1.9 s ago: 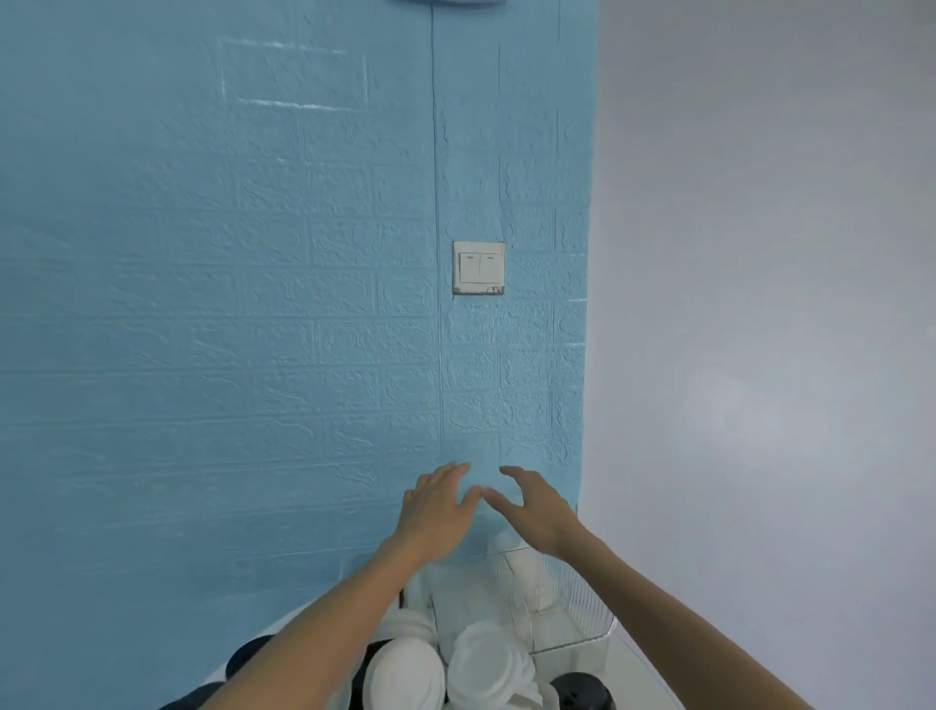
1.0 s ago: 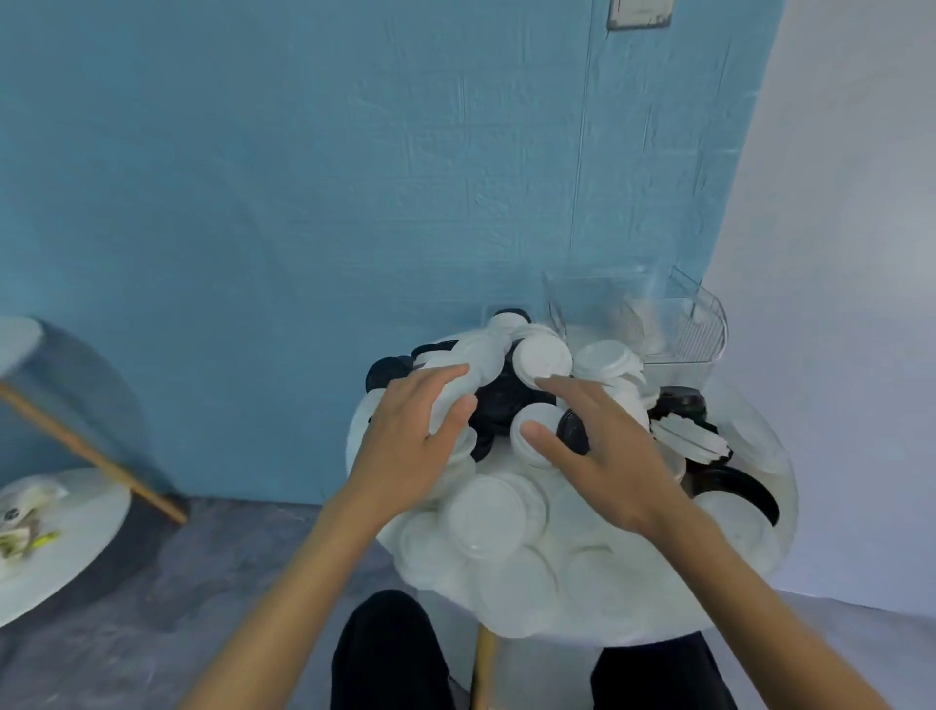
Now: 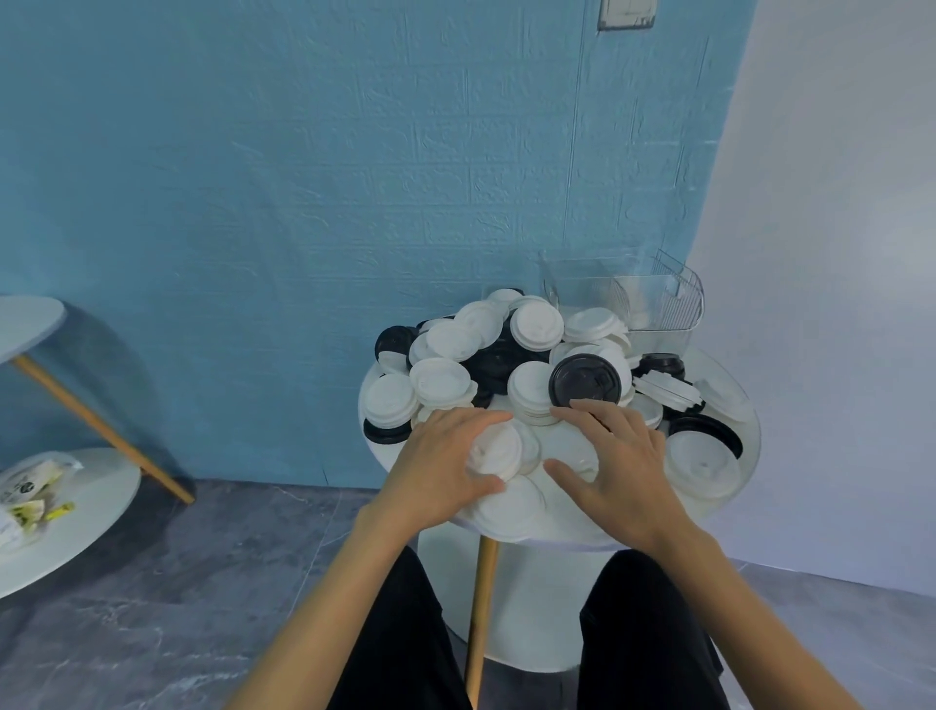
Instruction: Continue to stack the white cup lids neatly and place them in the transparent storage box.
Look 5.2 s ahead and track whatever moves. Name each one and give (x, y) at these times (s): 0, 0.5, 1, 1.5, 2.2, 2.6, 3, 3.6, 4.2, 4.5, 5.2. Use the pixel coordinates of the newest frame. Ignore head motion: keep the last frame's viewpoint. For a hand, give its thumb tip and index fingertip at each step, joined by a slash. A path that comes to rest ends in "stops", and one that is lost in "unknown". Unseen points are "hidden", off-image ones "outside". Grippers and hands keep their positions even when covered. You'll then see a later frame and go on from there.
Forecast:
stack of white cup lids: (494, 451) (490, 416) (480, 438) (480, 453) (516, 483) (510, 473) (540, 456) (563, 431) (574, 426) (575, 425) (554, 421)
white cup lid: (586, 503) (586, 503) (586, 503) (586, 507) (565, 457) hidden hidden hidden hidden hidden hidden
white cup lid: (507, 509) (507, 509) (507, 509) (507, 509) hidden hidden hidden hidden (503, 490) (508, 481) (554, 411)
left hand: (505, 480)/(508, 408) (509, 444)/(484, 374) (495, 452)/(492, 406) (506, 469)/(490, 423) (555, 514)/(517, 428) (558, 514)/(506, 424) (574, 502)/(536, 426) (565, 491)/(536, 409) (536, 513)/(520, 431) (541, 507)/(518, 427) (581, 457)/(576, 379)
right hand: (551, 465)/(553, 415) (553, 491)/(569, 435) (553, 531)/(569, 479) (559, 543)/(579, 506) (556, 503)/(568, 466) (523, 488)/(529, 475) (533, 470)/(521, 426) (578, 399)/(552, 384) (602, 404)/(572, 385) (603, 397)/(572, 385) (565, 386)/(528, 382)

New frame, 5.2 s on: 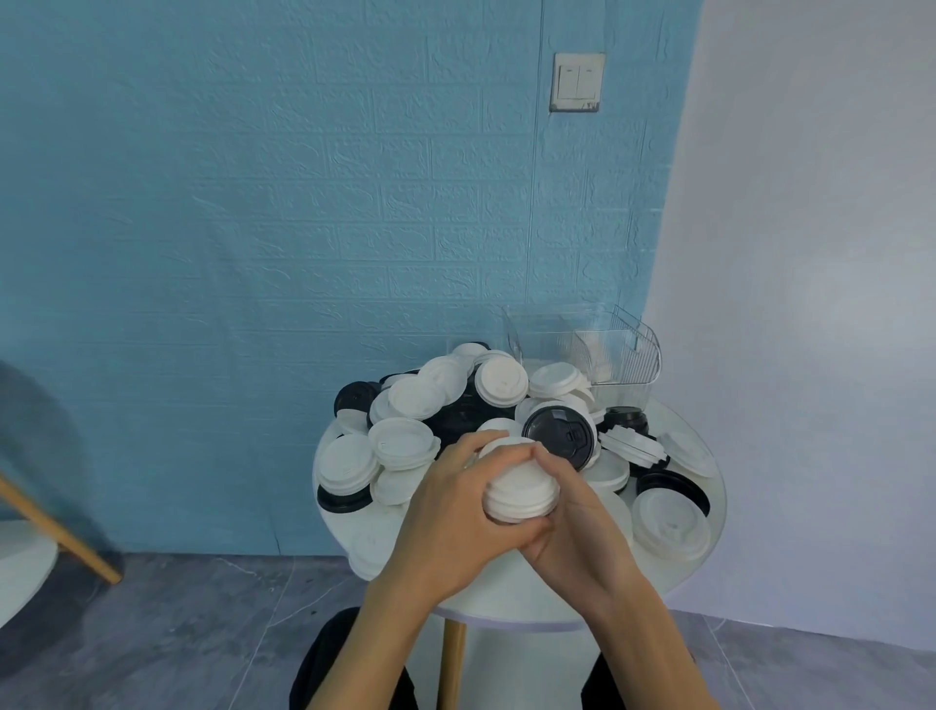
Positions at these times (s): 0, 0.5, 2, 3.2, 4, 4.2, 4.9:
stack of white cup lids: (519, 487) (498, 470) (458, 488) (502, 529) (520, 558) stops
white cup lid: hidden hidden (536, 499) (504, 515) hidden hidden hidden
white cup lid: (598, 517) (598, 517) (598, 517) (598, 517) (598, 517) (598, 517) (586, 487)
left hand: (549, 526)/(540, 442) (548, 511)/(495, 420) (508, 524)/(470, 453) (554, 574)/(502, 480) (556, 601)/(521, 519) (554, 596)/(521, 519) (557, 592)/(512, 529)
right hand: (530, 448)/(492, 443) (519, 437)/(501, 438) (519, 496)/(522, 446) (495, 576)/(487, 508) (505, 557)/(498, 512) (558, 502)/(563, 476) (576, 507)/(580, 499)

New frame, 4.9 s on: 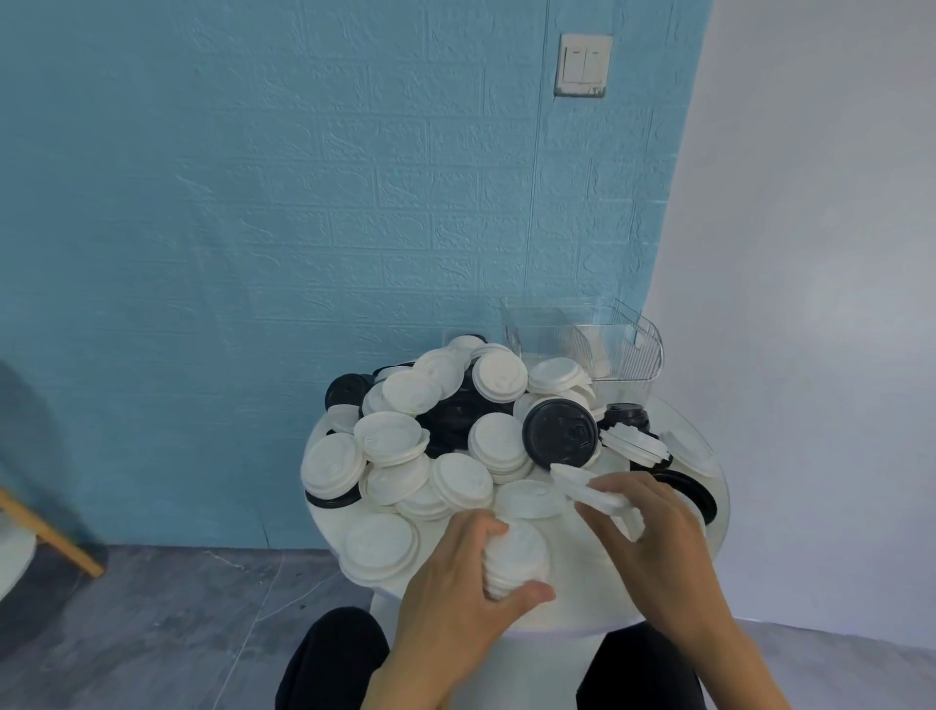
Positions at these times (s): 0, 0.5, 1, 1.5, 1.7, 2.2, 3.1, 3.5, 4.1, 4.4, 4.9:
white cup lid: (592, 490) (517, 526) hidden hidden hidden hidden hidden hidden hidden hidden hidden
white cup lid: (668, 524) (668, 524) (668, 524) (668, 524) (666, 522) (574, 538) hidden hidden hidden hidden hidden
white cup lid: hidden (597, 525) (597, 525) (597, 525) (597, 525) (594, 524) (589, 522) (558, 529) hidden hidden hidden
white cup lid: (528, 499) (528, 499) (528, 499) (528, 499) (528, 499) (528, 499) (528, 499) (528, 499) (528, 499) (554, 510) (544, 522)
left hand: (559, 599)/(512, 532) (561, 610)/(499, 481) (553, 589)/(533, 495) (557, 571)/(530, 500) (555, 566)/(529, 504) (567, 582)/(508, 479) (558, 575)/(531, 515) (561, 580)/(520, 486) (556, 568)/(533, 497) (555, 568)/(537, 502) (574, 584)/(521, 485)
right hand: (579, 509)/(584, 501) (520, 523)/(522, 506) (506, 543)/(503, 522) (613, 509)/(616, 497) (639, 526)/(664, 487) (551, 550)/(563, 506) (560, 548)/(575, 495) (537, 561)/(548, 513) (555, 507)/(544, 486) (545, 538)/(537, 513) (533, 549)/(540, 511)

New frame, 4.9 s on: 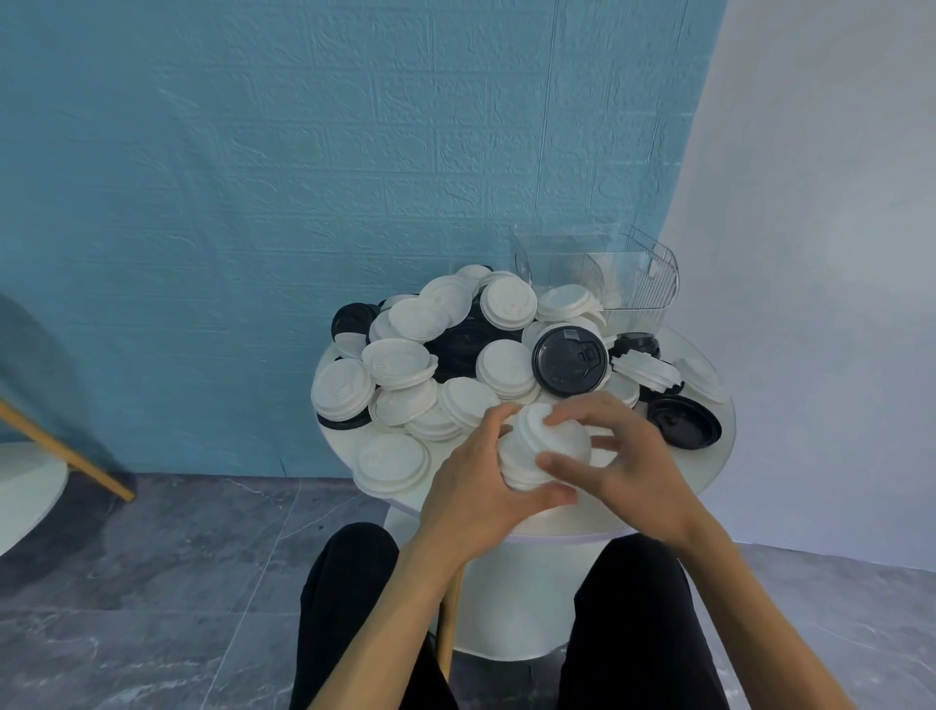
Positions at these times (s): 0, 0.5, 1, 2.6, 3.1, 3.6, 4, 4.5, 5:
stack of white cup lids: (529, 463) (545, 461) (557, 436) (540, 438) (535, 446) (531, 453) (545, 438) (541, 437) (537, 438)
white cup lid: (390, 463) (390, 463) (390, 463) (390, 463) (374, 466) (464, 387) (520, 394) (553, 408) hidden
left hand: (580, 494)/(530, 404) (570, 487)/(549, 401) (579, 462)/(552, 384) (571, 450)/(562, 408) unknown
right hand: (540, 462)/(549, 428) (528, 470)/(523, 456) (543, 421)/(547, 392) (532, 404)/(539, 338) (366, 508)/(346, 432) (435, 425)/(434, 347) (535, 379)/(524, 357) (569, 423)/(553, 401) (535, 445)/(534, 436)

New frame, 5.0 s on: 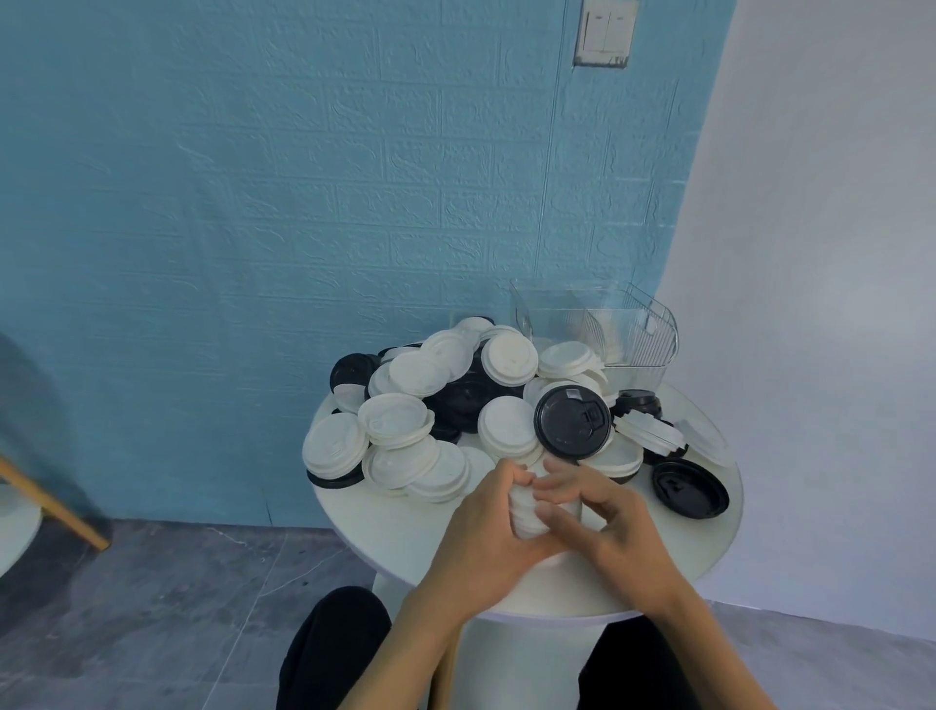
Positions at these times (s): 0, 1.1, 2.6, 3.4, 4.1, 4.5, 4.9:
stack of white cup lids: (541, 507) (518, 516) (530, 509) (523, 523) stops
small bunch of white cup lids: (333, 445) hidden (531, 487) hidden hidden hidden hidden
small bunch of white cup lids: (395, 419) (395, 419) (395, 419) (395, 419) (431, 420) (505, 449) (520, 458)
left hand: (579, 531)/(537, 485) (424, 429)/(406, 390) (568, 527)/(558, 469) (514, 510)/(526, 503) (437, 437)/(439, 422) (469, 422)/(483, 404) (489, 432)/(496, 423)
right hand: (539, 515)/(538, 505) (512, 528)/(513, 487) (512, 541)/(540, 447) (515, 528)/(517, 480) (518, 529)/(517, 479) (512, 533)/(526, 471) (510, 536)/(548, 430)

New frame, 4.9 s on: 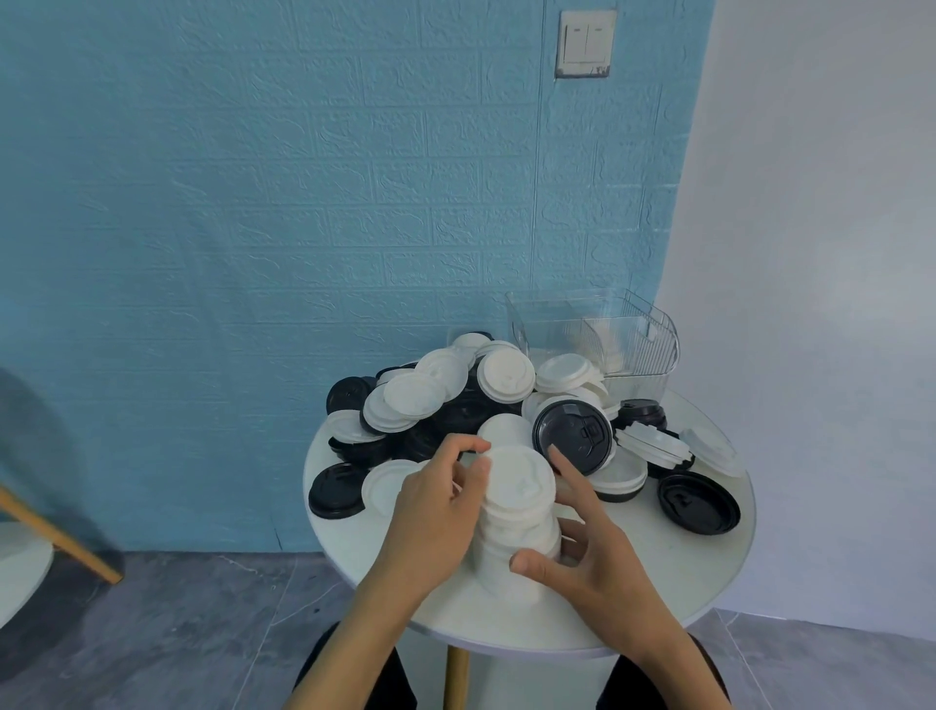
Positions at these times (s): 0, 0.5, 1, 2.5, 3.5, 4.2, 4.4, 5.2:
stack of white cup lids: (516, 553) (514, 546) (516, 544) (517, 532) (513, 528) (513, 530) (512, 527) (520, 533)
small bunch of white cup lids: (513, 483) (512, 502) (519, 515) hidden hidden hidden hidden hidden
white cup lid: (390, 487) (390, 487) (390, 487) (390, 487) (402, 488) (468, 457) (486, 446) (501, 485)
left hand: (481, 456)/(489, 445) (480, 470)/(487, 471) (495, 482)/(494, 481) (551, 554)/(533, 489) (427, 523)/(426, 443) (512, 498)/(482, 397) (514, 465)/(480, 381) (535, 507)/(483, 475)
right hand: (506, 567)/(543, 451) (503, 565)/(526, 468) (506, 553)/(517, 499) (499, 567)/(523, 474) (500, 565)/(523, 477) (500, 564)/(524, 477) (500, 564)/(524, 477) (501, 556)/(526, 468)

